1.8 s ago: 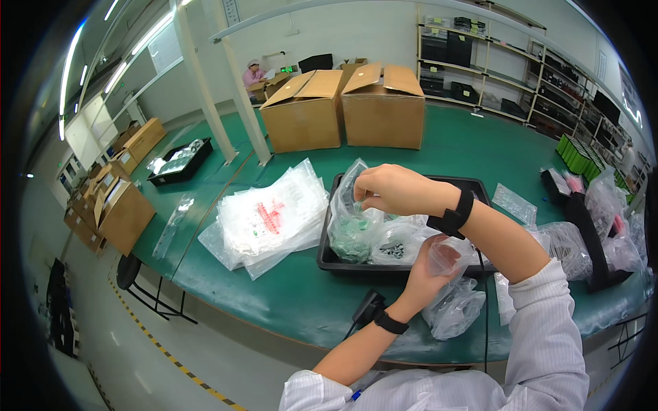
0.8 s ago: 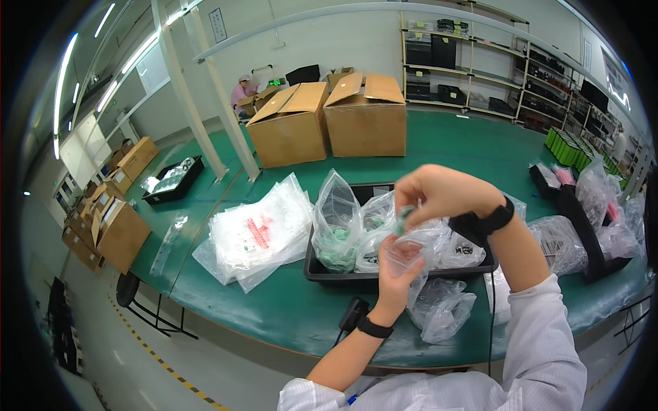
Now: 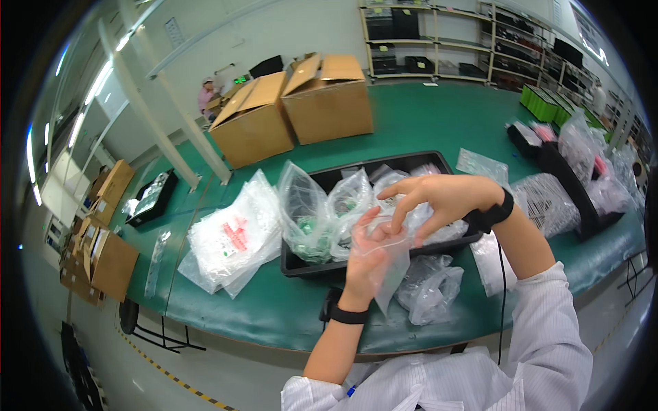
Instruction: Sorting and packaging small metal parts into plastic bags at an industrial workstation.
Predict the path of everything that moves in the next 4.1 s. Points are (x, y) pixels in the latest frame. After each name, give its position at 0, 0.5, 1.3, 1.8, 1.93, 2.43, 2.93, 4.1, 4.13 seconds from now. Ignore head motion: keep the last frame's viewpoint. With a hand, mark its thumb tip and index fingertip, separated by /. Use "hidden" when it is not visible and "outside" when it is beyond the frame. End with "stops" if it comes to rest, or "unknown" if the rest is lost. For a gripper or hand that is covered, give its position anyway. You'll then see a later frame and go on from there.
small clear zip bag: (385, 265) (413, 218) (413, 220) (414, 227) (414, 229) (431, 207) (394, 171) (411, 186) (412, 184)
small green part: hidden hidden (428, 240) hidden hidden hidden (424, 209) (418, 217) (419, 217)
left hand: (384, 249)/(376, 207) (384, 205)/(393, 199) (368, 209)/(372, 213) (387, 211)/(388, 211) (391, 216)/(389, 212) (427, 239)/(428, 223) (408, 214)/(417, 205) (414, 224)/(419, 202) (414, 225)/(420, 202)
right hand: (419, 246)/(402, 231) (450, 194)/(447, 186) (434, 197)/(436, 201) (425, 214)/(427, 214) (424, 215)/(426, 214) (452, 189)/(448, 191) (437, 203)/(439, 202) (438, 194)/(423, 189) (438, 194)/(424, 189)

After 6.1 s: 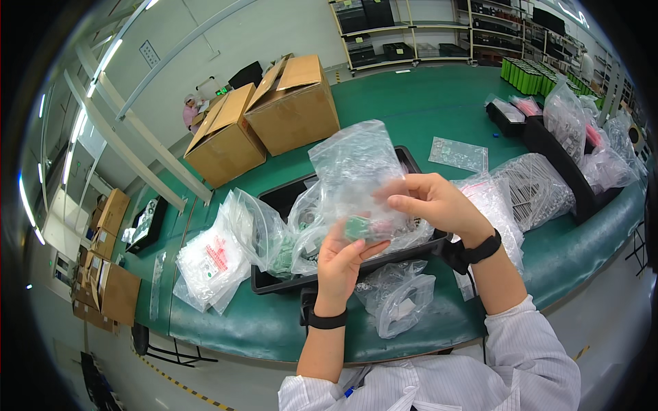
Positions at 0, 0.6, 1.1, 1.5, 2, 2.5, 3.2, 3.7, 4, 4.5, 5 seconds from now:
small clear zip bag: (358, 180) (458, 158) stops
clear bag with rolled rim: (397, 298) (397, 298) (397, 298) (385, 296) (388, 301) (405, 314) (395, 291) (381, 287) (373, 288) (373, 287) (366, 289)
bunch of metal washers: hidden hidden hidden hidden (386, 300) (393, 301) (400, 302) (390, 299) (379, 298) stops
left hand: (361, 241)/(361, 212) (369, 236)/(368, 212) (409, 280)/(414, 253) (366, 286)/(369, 272) (361, 288)/(363, 277) (360, 285)/(373, 281) (344, 288)/(357, 285) (329, 287)/(343, 286) (316, 283)/(331, 282) (327, 284)/(343, 280) (338, 297)/(343, 283)
right hand: (390, 206)/(377, 204) (487, 122)/(486, 118) (458, 225)/(453, 198) (461, 209)/(461, 201) (430, 283)/(423, 262) (433, 277)/(423, 275) (448, 268)/(444, 266) (403, 331)/(389, 313) (401, 329)/(393, 320) (389, 332)/(383, 318) (398, 330)/(385, 323)

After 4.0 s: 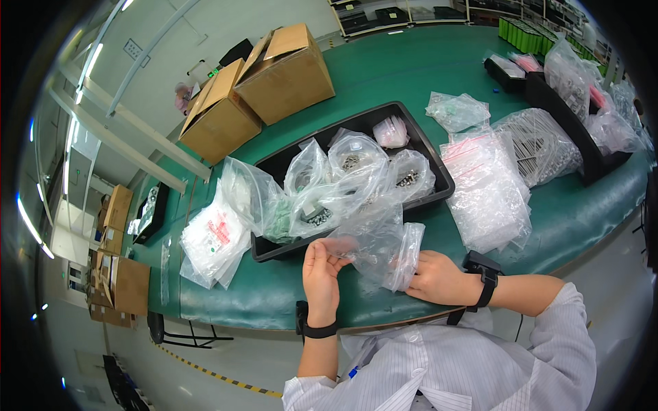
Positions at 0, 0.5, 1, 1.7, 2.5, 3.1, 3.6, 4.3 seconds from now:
clear bag with rolled rim: (377, 247) (377, 246) (370, 248) (374, 246) (376, 242) (342, 230) (355, 238) (586, 196)
bunch of metal washers: (382, 257) (385, 262) (386, 260) (395, 261) (401, 276) stops
left hand: (317, 244)/(332, 242) (329, 244)/(345, 240) (341, 257)/(345, 243) (353, 257)/(357, 248) (361, 260)/(366, 246) (324, 249)/(332, 233) (333, 251)/(337, 234) (276, 179)/(281, 164)
right hand: (408, 290)/(399, 280) (395, 293)/(388, 278) (404, 290)/(391, 284) (403, 288)/(392, 274) (410, 276)/(396, 264) (408, 270)/(400, 254) (405, 285)/(394, 231) (597, 224)/(609, 212)

